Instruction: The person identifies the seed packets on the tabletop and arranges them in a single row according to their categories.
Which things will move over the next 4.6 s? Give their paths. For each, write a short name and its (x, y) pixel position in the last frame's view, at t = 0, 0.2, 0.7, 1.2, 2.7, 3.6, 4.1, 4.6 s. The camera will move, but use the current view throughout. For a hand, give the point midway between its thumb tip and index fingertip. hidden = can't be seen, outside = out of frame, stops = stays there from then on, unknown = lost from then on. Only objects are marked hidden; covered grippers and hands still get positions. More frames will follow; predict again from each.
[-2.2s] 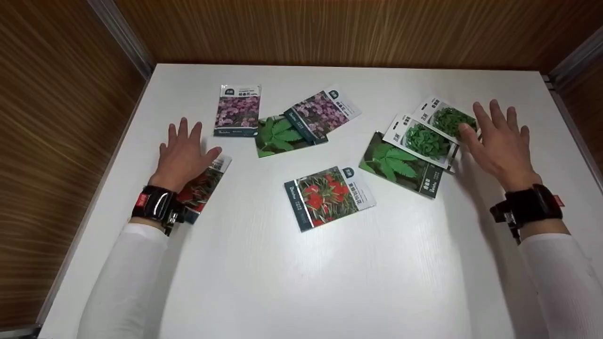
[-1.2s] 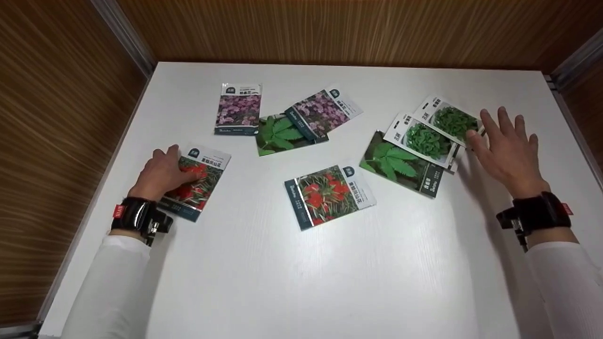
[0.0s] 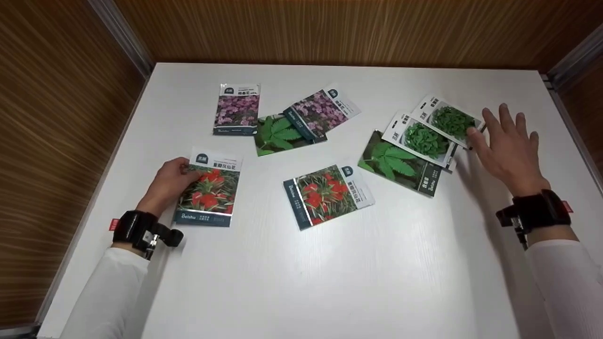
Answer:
red flower seed packet: (328, 195) (328, 195) (328, 195) (328, 195) (330, 173) (317, 168) (290, 176) (270, 191)
left hand: (205, 168) (206, 173) (204, 157) (301, 157) (319, 167) (303, 163) (271, 159) (257, 180)

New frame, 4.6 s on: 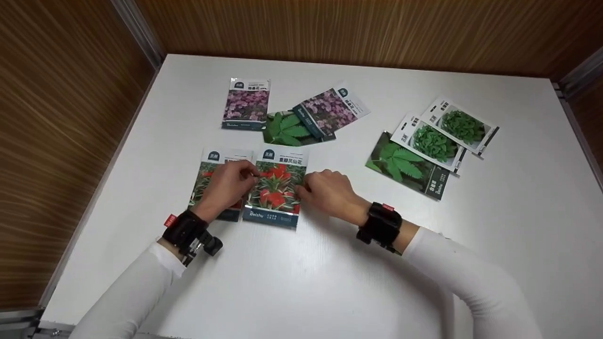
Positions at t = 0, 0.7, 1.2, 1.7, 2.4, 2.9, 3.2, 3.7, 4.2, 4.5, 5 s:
pink flower seed packet: (246, 105) (246, 105) (246, 105) (246, 105) (246, 105) (248, 104) (248, 104) (243, 107) (240, 97) (243, 92) (272, 96)
left hand: (265, 176) (262, 180) (261, 182) (259, 154) (242, 113) (240, 108) (243, 110) (243, 117) (232, 99) (234, 98) (264, 106)
right hand: (310, 191) (303, 192) (304, 191) (333, 168) (405, 151) (402, 153) (399, 155) (393, 157) (394, 166) (394, 165) (388, 161)

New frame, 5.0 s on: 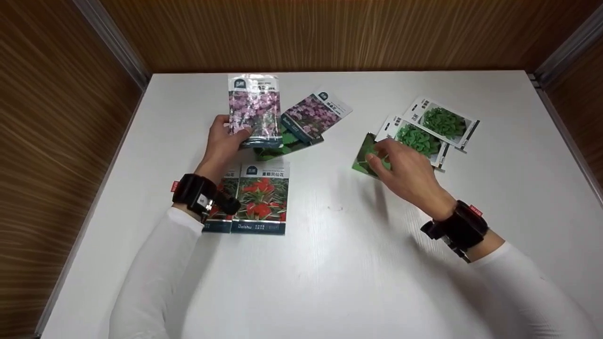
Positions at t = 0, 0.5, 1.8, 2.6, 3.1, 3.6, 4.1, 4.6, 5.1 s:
pink flower seed packet: (254, 111) (293, 125) (319, 153) (321, 182) (317, 193) stops
left hand: (249, 121) (286, 135) (307, 159) (291, 154) (285, 152) (282, 154) (282, 153) (288, 152) (303, 137)
right hand: (375, 152) (362, 149) (345, 159) (347, 184) (342, 183) (336, 188) (336, 190) (355, 173) (379, 161)

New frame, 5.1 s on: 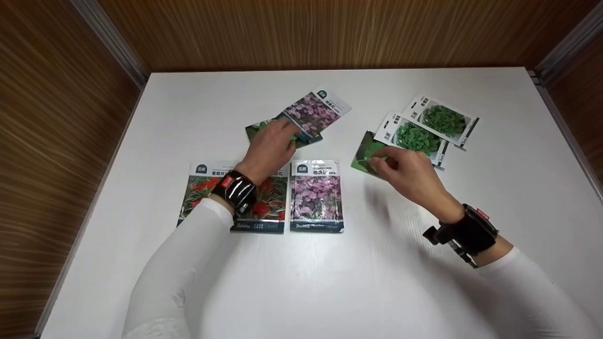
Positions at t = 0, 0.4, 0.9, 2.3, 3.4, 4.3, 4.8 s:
pink flower seed packet: (314, 114) (314, 111) (314, 109) (325, 104) (348, 130) (357, 126) (370, 147)
left hand: (302, 136) (311, 131) (312, 129) (308, 99) (335, 133) (351, 162) (326, 139)
right hand: (378, 159) (377, 161) (373, 164) (373, 159) (368, 127) (379, 128) (398, 137)

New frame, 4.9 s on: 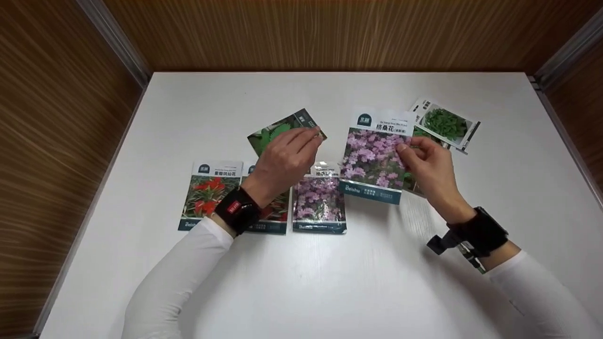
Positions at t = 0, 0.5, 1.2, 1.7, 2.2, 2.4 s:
pink flower seed packet: (377, 155) (378, 189) (372, 196) stops
green leaf seed packet: (409, 179) (409, 179) (409, 179) (409, 179) (409, 179) (393, 160)
left hand: (325, 139) (308, 133) (299, 134) (296, 136) stops
right hand: (403, 145) (399, 174) (394, 184) (395, 189) (407, 167) (405, 168)

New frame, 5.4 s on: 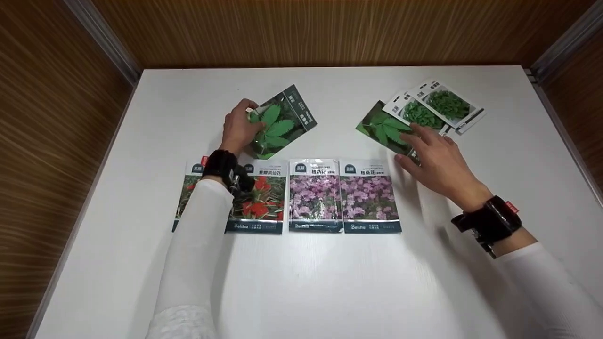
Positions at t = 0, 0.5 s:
green leaf seed packet: (278, 123) (278, 109)
left hand: (266, 114) (265, 95)

